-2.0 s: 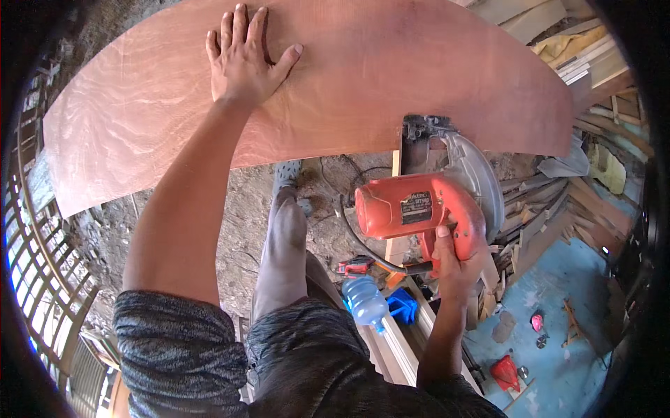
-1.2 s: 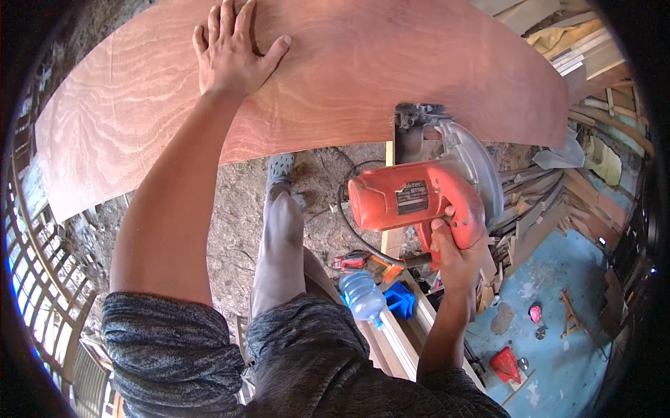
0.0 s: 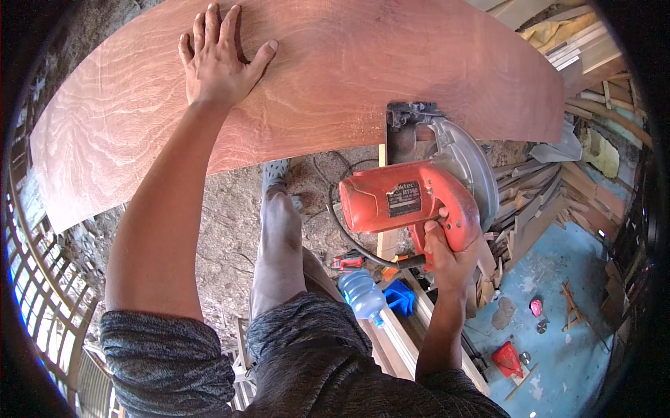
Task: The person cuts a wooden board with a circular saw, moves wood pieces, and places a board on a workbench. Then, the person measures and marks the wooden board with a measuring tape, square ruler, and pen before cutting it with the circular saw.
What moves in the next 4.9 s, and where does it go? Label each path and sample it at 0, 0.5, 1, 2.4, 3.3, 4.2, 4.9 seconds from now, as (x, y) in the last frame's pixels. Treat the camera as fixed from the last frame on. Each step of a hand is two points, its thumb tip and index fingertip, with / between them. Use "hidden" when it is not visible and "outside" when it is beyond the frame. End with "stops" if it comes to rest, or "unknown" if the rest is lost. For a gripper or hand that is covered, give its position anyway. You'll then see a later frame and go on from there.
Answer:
red circular saw: (420, 192) (421, 190) (421, 184) (421, 160) (422, 138) (425, 113) (424, 96)
right hand: (432, 224)/(443, 209) (433, 220)/(444, 207) (436, 216)/(444, 207) (437, 191)/(450, 180) (438, 171)/(446, 164) (440, 146)/(449, 131) (442, 129)/(452, 121)

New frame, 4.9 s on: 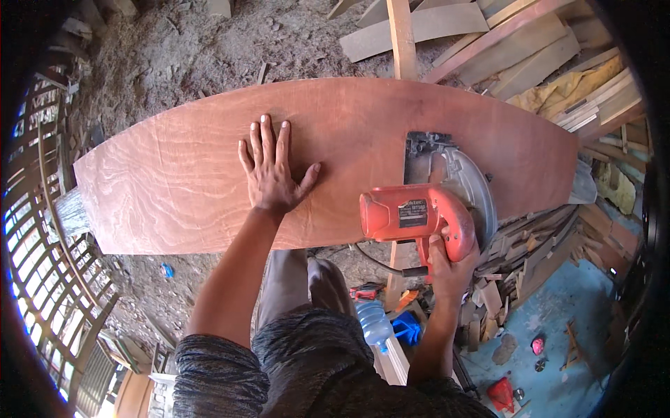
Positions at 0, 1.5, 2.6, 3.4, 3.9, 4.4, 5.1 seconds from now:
red circular saw: (428, 208) (432, 181) (435, 157) (436, 137) (435, 134) (432, 120) (509, 339)
left hand: (316, 164)/(283, 122) (318, 169)/(283, 126) (320, 173)/(283, 131) (319, 178)/(283, 136) (319, 177)/(284, 137) (317, 180)/(281, 139) (318, 166)/(287, 124)
right hand: (435, 238)/(446, 229) (441, 211)/(455, 198) (447, 187)/(457, 179) (448, 166)/(455, 158) (450, 162)/(459, 154) (448, 147)/(462, 139) (520, 358)/(539, 342)

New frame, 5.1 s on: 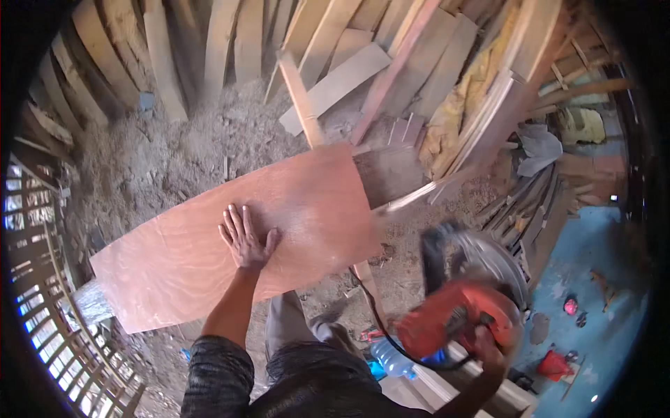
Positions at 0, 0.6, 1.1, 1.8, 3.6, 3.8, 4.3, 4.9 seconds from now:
red circular saw: (466, 303) (454, 385) (453, 375) (442, 303) (427, 295) (427, 295) (427, 295) hidden
short reddish plywood offcut: (406, 201) (406, 201) (406, 201) (406, 201) (371, 273) (407, 272) (476, 235) (529, 227)
left hand: (275, 229)/(244, 206) (289, 307)/(252, 304) (309, 357)/(286, 351) (331, 380)/(323, 382) (372, 322)/(363, 316) (433, 312)/(423, 305) (476, 263)/(466, 259) (411, 265)/(399, 264)
right hand: (480, 314)/(496, 294) (462, 386)/(470, 378) (459, 378)/(464, 375) (439, 296)/(442, 290) (408, 329)/(408, 326) (446, 324)/(448, 319) (513, 270)/(516, 262) (566, 240)/(568, 235)

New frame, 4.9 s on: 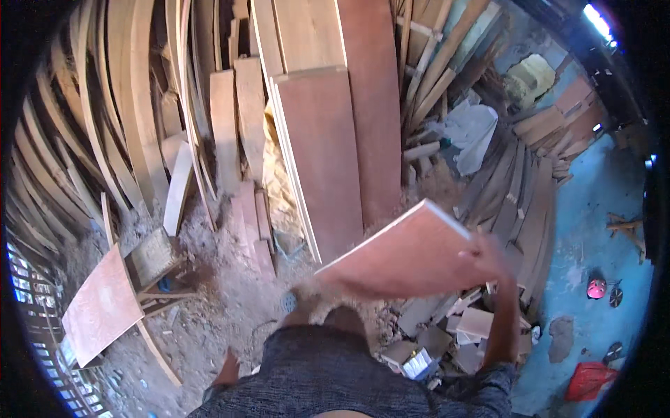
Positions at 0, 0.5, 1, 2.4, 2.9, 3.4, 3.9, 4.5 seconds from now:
short reddish plywood offcut: (414, 256) (443, 200) (423, 173) (387, 151) (373, 154) stops
left hand: (234, 339)/(232, 339) (267, 302)/(266, 304) (371, 330)/(370, 328) (401, 323)/(399, 325) (397, 313)/(391, 319) (372, 324)/(365, 327) (344, 345)/(344, 341) (332, 386)/(335, 371)
right hand: (464, 255)/(468, 243) (480, 180)/(480, 167) (454, 145)/(445, 139) (393, 108)/(391, 105) (391, 167)/(392, 167) (419, 233)/(414, 237) (398, 262)/(395, 263) (325, 253)/(328, 254)

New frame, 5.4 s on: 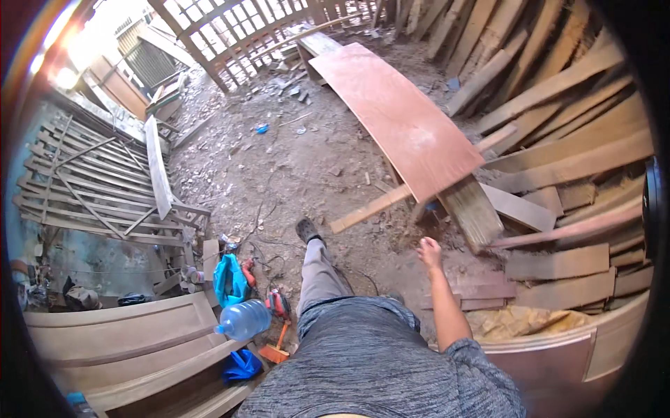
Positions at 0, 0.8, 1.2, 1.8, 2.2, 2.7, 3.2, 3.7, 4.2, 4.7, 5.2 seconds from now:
long reddish plywood board: (403, 117) (403, 117) (403, 117) (373, 102) (378, 107) (369, 108) (375, 120) (401, 149) (403, 145) (409, 146) (415, 162)
left hand: (292, 333)/(299, 337) (235, 166)/(238, 171) (272, 131)/(273, 137) (319, 61)/(316, 59) (324, 62)/(323, 63) (323, 63)/(319, 65) (323, 64)/(323, 72) (333, 76)/(334, 85) (343, 83)/(332, 91) (344, 77)/(340, 80) (358, 79)/(356, 81)
right hand: (424, 239)/(426, 237) (406, 175)/(422, 177) (388, 85)/(401, 83) (361, 75)/(369, 72) (372, 71)/(379, 68) (384, 70)/(392, 65) (402, 79)/(412, 93) (426, 104)/(436, 120) (448, 97)/(464, 101) (329, 126)/(339, 127) (280, 134)/(286, 138)

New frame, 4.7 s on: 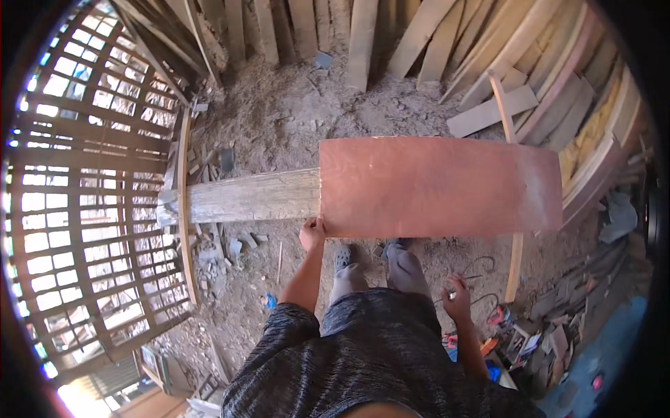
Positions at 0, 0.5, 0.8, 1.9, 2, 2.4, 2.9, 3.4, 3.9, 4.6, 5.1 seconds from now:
long reddish plywood board: (440, 187) (440, 185) (440, 180) (508, 156) (508, 156) (508, 156) (508, 156) (508, 156) hidden hidden hidden
blue pen: hidden hidden hidden hidden hidden hidden hidden (539, 366) (539, 366) (530, 351) (526, 364)
left hand: (321, 215)/(318, 220) (323, 192)/(319, 194) (323, 188)/(320, 195) (470, 294)/(456, 297) (489, 310)/(476, 313) (502, 404)/(485, 409) (560, 332)/(555, 340) (555, 347)/(550, 344) (534, 355)/(534, 349) (532, 316)/(533, 310) (533, 318)/(533, 312)
right hand: (445, 288)/(450, 277) (416, 340)/(426, 335) (397, 361)/(404, 359) (476, 371)/(477, 368) (492, 373)/(494, 370) (564, 397)/(572, 394) (537, 373)/(539, 367) (549, 359)/(554, 357) (548, 351)/(552, 350) (524, 350)/(523, 351) (521, 360)/(521, 362)

